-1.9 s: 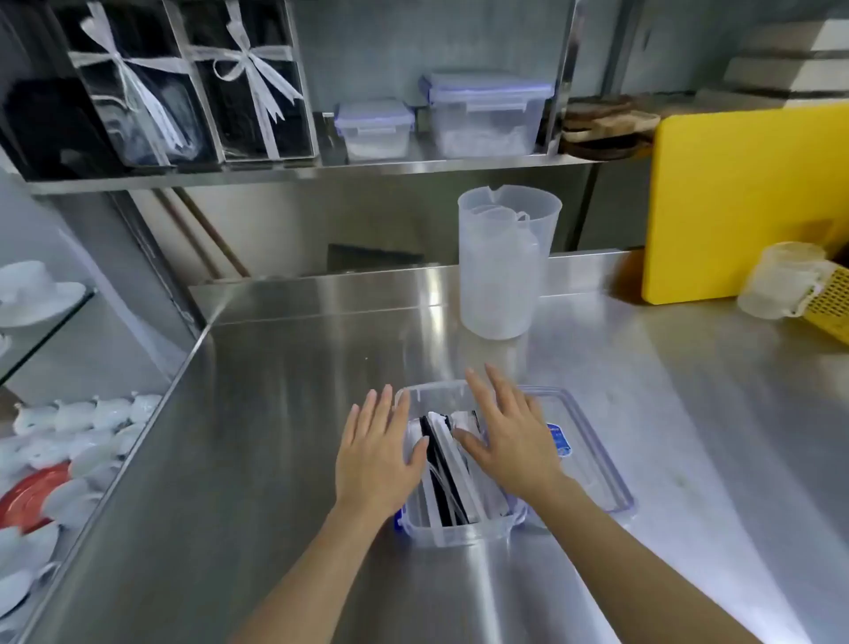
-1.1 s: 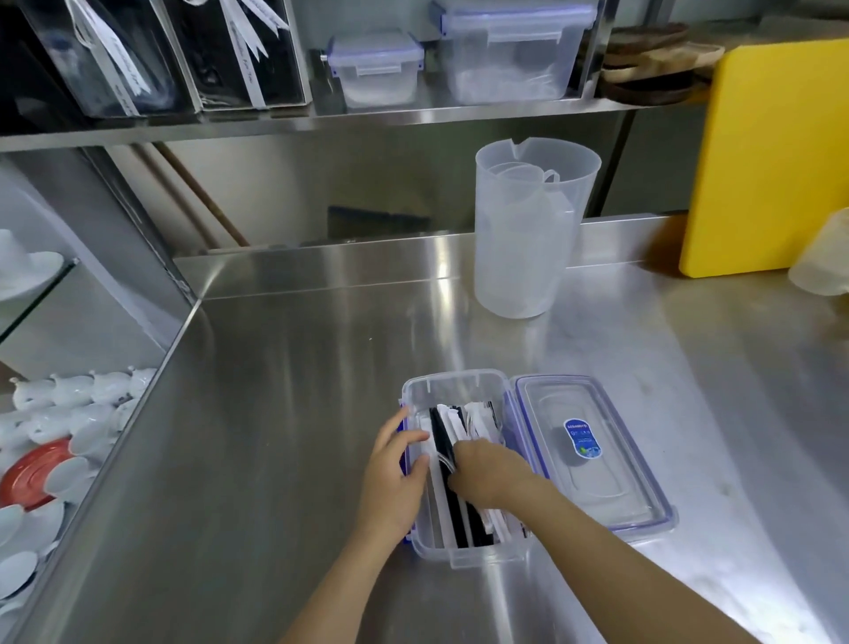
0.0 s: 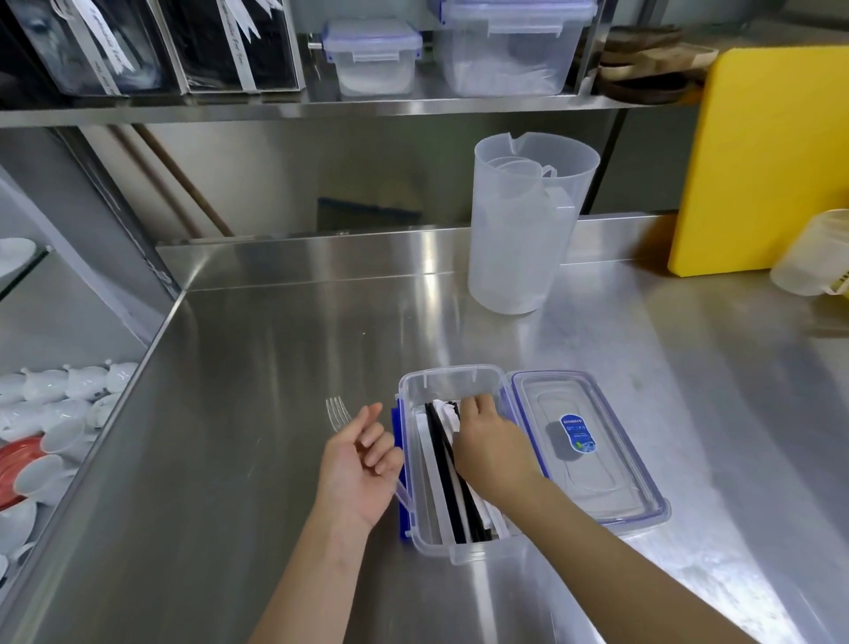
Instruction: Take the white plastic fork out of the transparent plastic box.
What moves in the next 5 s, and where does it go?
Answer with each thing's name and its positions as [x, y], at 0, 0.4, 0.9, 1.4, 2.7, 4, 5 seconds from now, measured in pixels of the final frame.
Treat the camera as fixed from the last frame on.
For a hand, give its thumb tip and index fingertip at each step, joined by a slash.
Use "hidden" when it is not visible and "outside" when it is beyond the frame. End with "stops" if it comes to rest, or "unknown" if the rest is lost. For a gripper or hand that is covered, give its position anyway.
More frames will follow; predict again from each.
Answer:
bunch of translucent white plastic forks: [367, 451] [382, 457] [402, 434] [428, 454] [447, 468] [449, 497] [462, 483]
left hand: [374, 410]/[385, 407] [392, 412]/[408, 408] [426, 388]/[437, 382] [449, 401]/[464, 403] [470, 420]/[486, 425] [487, 445]/[504, 461] [484, 421]/[498, 473]
right hand: [466, 431]/[463, 410] [476, 431]/[475, 408] [454, 381]/[468, 394] [436, 412]/[439, 409] [462, 409]/[461, 397] [479, 435]/[480, 438] [485, 420]/[486, 410]

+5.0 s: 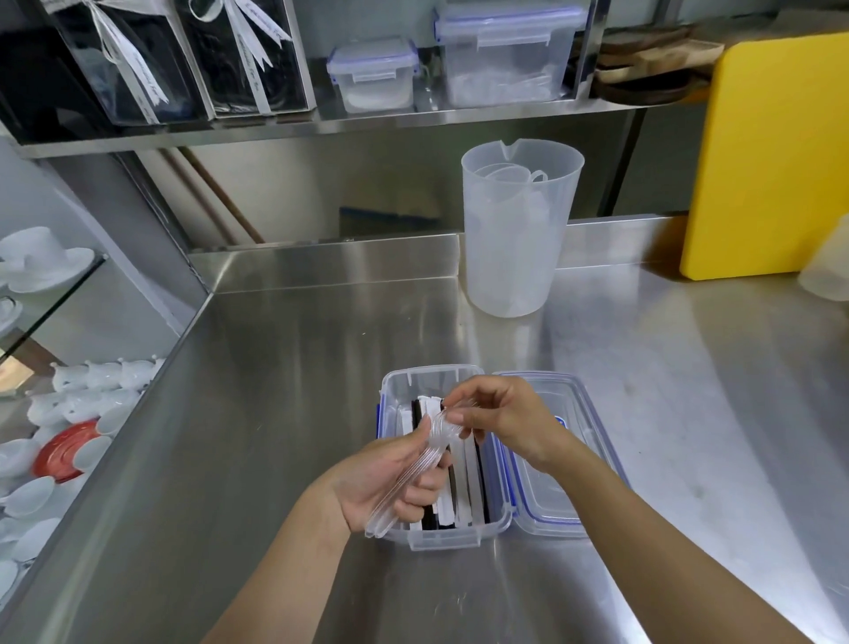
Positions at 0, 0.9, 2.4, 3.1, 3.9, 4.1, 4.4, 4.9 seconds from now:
bunch of translucent white plastic forks: [415, 471] [391, 467] [364, 451] [367, 454] [373, 426] [389, 430] stops
bunch of white paper-wrapped straws: [455, 475] [455, 475] [456, 453] [461, 455] [446, 456] [454, 464] stops
bunch of black straws: [427, 471] [427, 471] [452, 464] [461, 460] [416, 464] stops
left hand: [438, 414]/[450, 464] [429, 429]/[405, 453] [395, 410]/[405, 427] [400, 415]/[399, 432] [394, 388]/[400, 397] [413, 395]/[419, 412] [416, 396]/[424, 406] [410, 395]/[411, 411]
right hand: [446, 414]/[443, 405] [427, 392]/[429, 384] [433, 453]/[438, 454] [446, 453]/[441, 435] [467, 419]/[461, 408] [461, 409]/[458, 379] [460, 410]/[454, 407] [440, 474]/[470, 460]

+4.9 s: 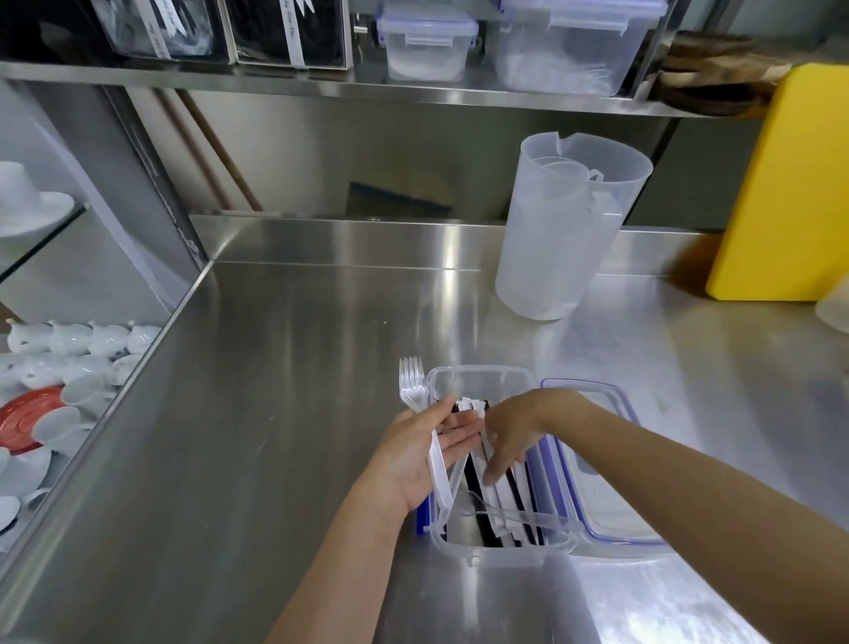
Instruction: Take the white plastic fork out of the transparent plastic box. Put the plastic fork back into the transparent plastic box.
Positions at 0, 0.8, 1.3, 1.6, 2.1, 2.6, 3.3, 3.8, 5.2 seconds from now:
bunch of translucent white plastic forks: [427, 436] [434, 423] [431, 426] [458, 448] [475, 464] [414, 421] [448, 438] [467, 442] [452, 464]
left hand: [458, 398]/[460, 416] [443, 366]/[482, 394] [427, 362]/[469, 394] [462, 381]/[473, 430] [516, 438]/[490, 457] [436, 384]/[423, 412] [486, 421]/[456, 434] [486, 405]/[503, 435] [465, 503]/[457, 497]
right hand: [482, 485]/[512, 471] [465, 377]/[452, 387] [457, 385]/[455, 371] [468, 383]/[458, 364] [466, 396]/[469, 389] [441, 474]/[441, 462] [457, 375]/[460, 388] [465, 390]/[474, 392] [451, 422]/[447, 403]

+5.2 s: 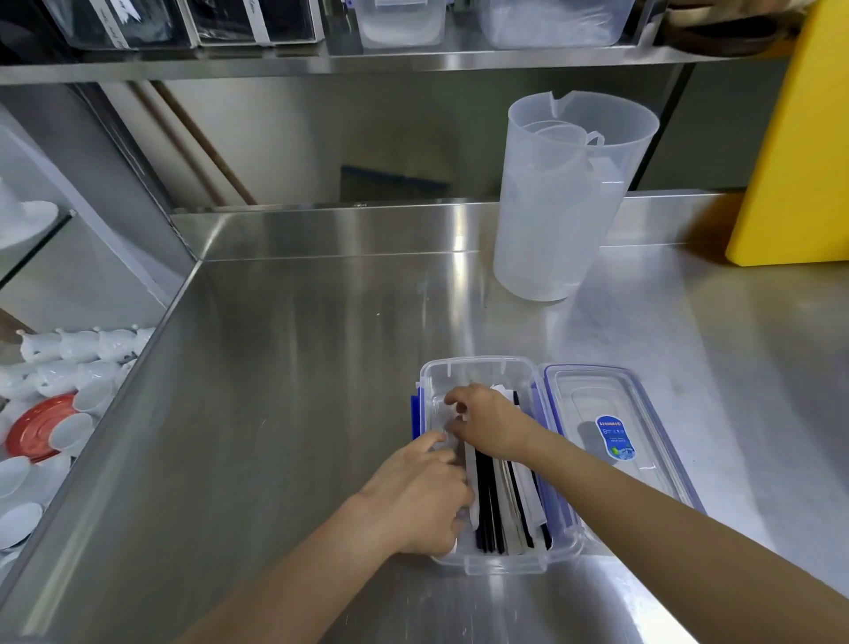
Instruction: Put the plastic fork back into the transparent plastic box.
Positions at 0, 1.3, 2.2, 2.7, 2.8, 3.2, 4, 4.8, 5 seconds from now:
bunch of translucent white plastic forks: [448, 465] [446, 487] stops
bunch of white paper-wrapped straws: [512, 481] [512, 481] [512, 481] [512, 481] [512, 481] [468, 378] [425, 398] [463, 431] [434, 411]
left hand: [462, 506]/[456, 498] [429, 366]/[445, 364] [436, 381]/[434, 346] [436, 380]/[434, 346] [438, 380]/[436, 345] [462, 346]/[457, 331] [429, 374]/[441, 370] [478, 398]/[492, 401] [448, 383]/[462, 384]
right hand: [448, 418]/[445, 397] [474, 432]/[475, 437] [451, 397]/[460, 409] [476, 377]/[481, 388] [476, 366]/[477, 375] [470, 304]/[487, 324] [508, 416]/[497, 401] [475, 392]/[502, 407] [514, 391]/[510, 398]

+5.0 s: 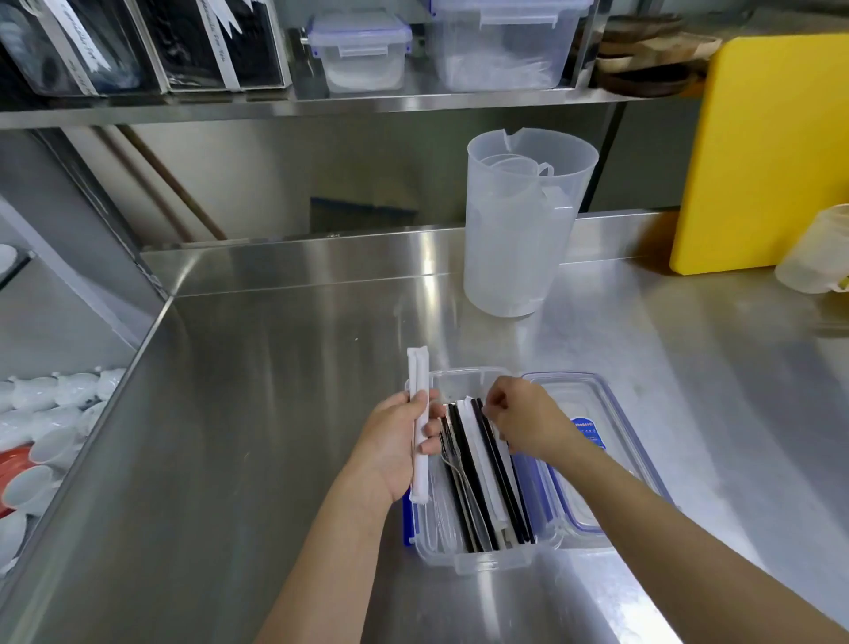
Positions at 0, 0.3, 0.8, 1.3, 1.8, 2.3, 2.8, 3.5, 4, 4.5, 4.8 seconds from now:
bunch of white paper-wrapped straws: [419, 425] [414, 432] [416, 433] [447, 421] [418, 435] [419, 435] [420, 439] [451, 426] [462, 473] [423, 404] [384, 400]
left hand: [430, 399]/[443, 398] [420, 404]/[434, 404] [428, 404]/[437, 405] [455, 386]/[476, 391] [442, 406]/[441, 412] [441, 406]/[443, 411] [440, 407]/[442, 416] [475, 390]/[482, 393] [506, 427]/[493, 433] [416, 346]/[421, 373] [379, 355]/[383, 369]
right hand: [492, 402]/[488, 409] [478, 437]/[472, 437] [479, 428]/[476, 420] [464, 381]/[478, 396] [493, 444]/[484, 434] [493, 437]/[486, 426] [488, 437]/[485, 427] [467, 387]/[486, 400] [453, 382]/[438, 376] [495, 380]/[450, 397] [473, 396]/[469, 401]

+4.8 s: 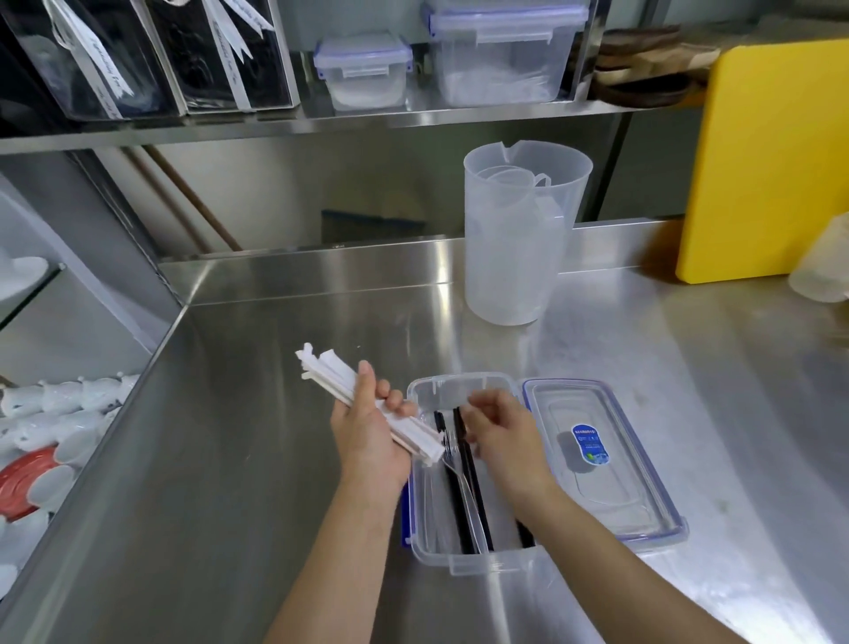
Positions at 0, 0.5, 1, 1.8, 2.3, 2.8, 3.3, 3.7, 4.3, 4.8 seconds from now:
bunch of white paper-wrapped straws: [371, 404] [350, 431] [359, 434] [363, 440] [365, 435] [402, 438] [445, 459] [474, 429] [477, 492] [479, 488]
bunch of black straws: [464, 481] [464, 481] [464, 481] [475, 476] [500, 477] [505, 478] stops
single clear plastic fork: [463, 486] [465, 472] [437, 476] hidden hidden hidden hidden hidden hidden hidden
left hand: [372, 361]/[374, 375] [354, 388]/[356, 405] [366, 392]/[366, 406] [371, 400]/[370, 413] [376, 395]/[374, 408] [426, 398]/[417, 409] [488, 433]/[478, 435] [461, 398]/[466, 407] [459, 467]/[462, 462] [460, 492]/[455, 495]
right hand: [464, 402]/[460, 407] [471, 477]/[476, 482] [424, 470]/[442, 486] [464, 455]/[463, 441] [481, 452]/[490, 446] [486, 448]/[494, 446] [443, 381]/[453, 396] [472, 367]/[476, 368] [452, 436]/[466, 423] [454, 413]/[457, 395]

